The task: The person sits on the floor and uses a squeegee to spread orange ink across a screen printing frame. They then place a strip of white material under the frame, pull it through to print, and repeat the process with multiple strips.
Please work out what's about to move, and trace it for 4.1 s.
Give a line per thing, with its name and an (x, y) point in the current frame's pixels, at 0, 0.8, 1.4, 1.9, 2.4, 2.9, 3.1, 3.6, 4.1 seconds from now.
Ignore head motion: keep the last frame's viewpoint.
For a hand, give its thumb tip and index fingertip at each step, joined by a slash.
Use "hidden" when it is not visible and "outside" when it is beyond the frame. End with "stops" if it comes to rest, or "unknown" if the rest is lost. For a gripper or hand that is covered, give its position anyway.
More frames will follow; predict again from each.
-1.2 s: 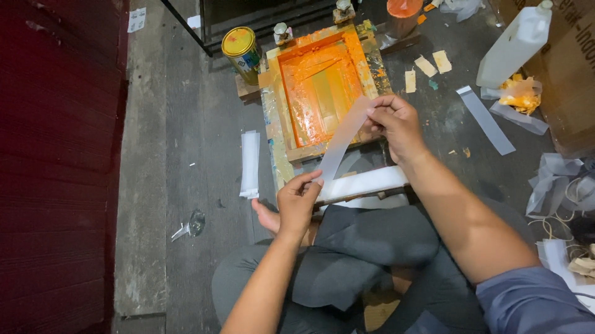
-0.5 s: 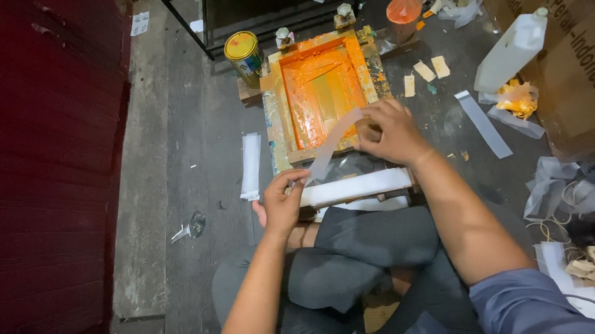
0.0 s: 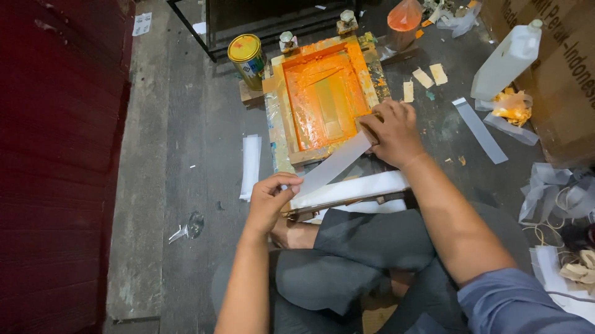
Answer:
translucent white plastic strip: (333, 165) (299, 155) (322, 122) (329, 106) (327, 107) (322, 134) (322, 134) hidden hidden
wooden screen printing frame with orange ink: (325, 99) (315, 71) (305, 48) (306, 46) (307, 45) (316, 70) (322, 87) (326, 98) (323, 98)
small wooden squeegee: (370, 128) (359, 70) (353, 20) (352, 16) (352, 18) (360, 67) (368, 100) (370, 123) (367, 124)
left hand: (300, 189)/(301, 181) (287, 178)/(291, 163) (324, 157)/(315, 141) (342, 147)/(327, 132) (341, 151)/(319, 129) (273, 171)/(277, 170) (278, 168)/(277, 170) (281, 170)/(282, 170) (283, 173)/(287, 173)
right hand: (369, 147)/(362, 120) (363, 96)/(361, 69) (357, 42)/(357, 8) (358, 39)/(357, 4) (357, 41)/(357, 6) (362, 92)/(366, 64) (369, 126)/(371, 102) (373, 143)/(367, 124) (376, 135)/(368, 122)

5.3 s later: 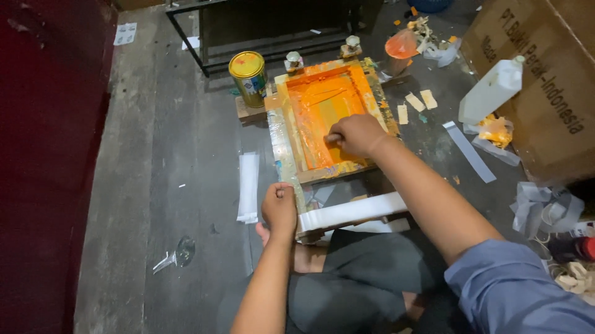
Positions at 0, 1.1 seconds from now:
small wooden squeegee: (338, 140) (329, 117)
right hand: (337, 142)/(335, 141) (338, 124)/(329, 125)

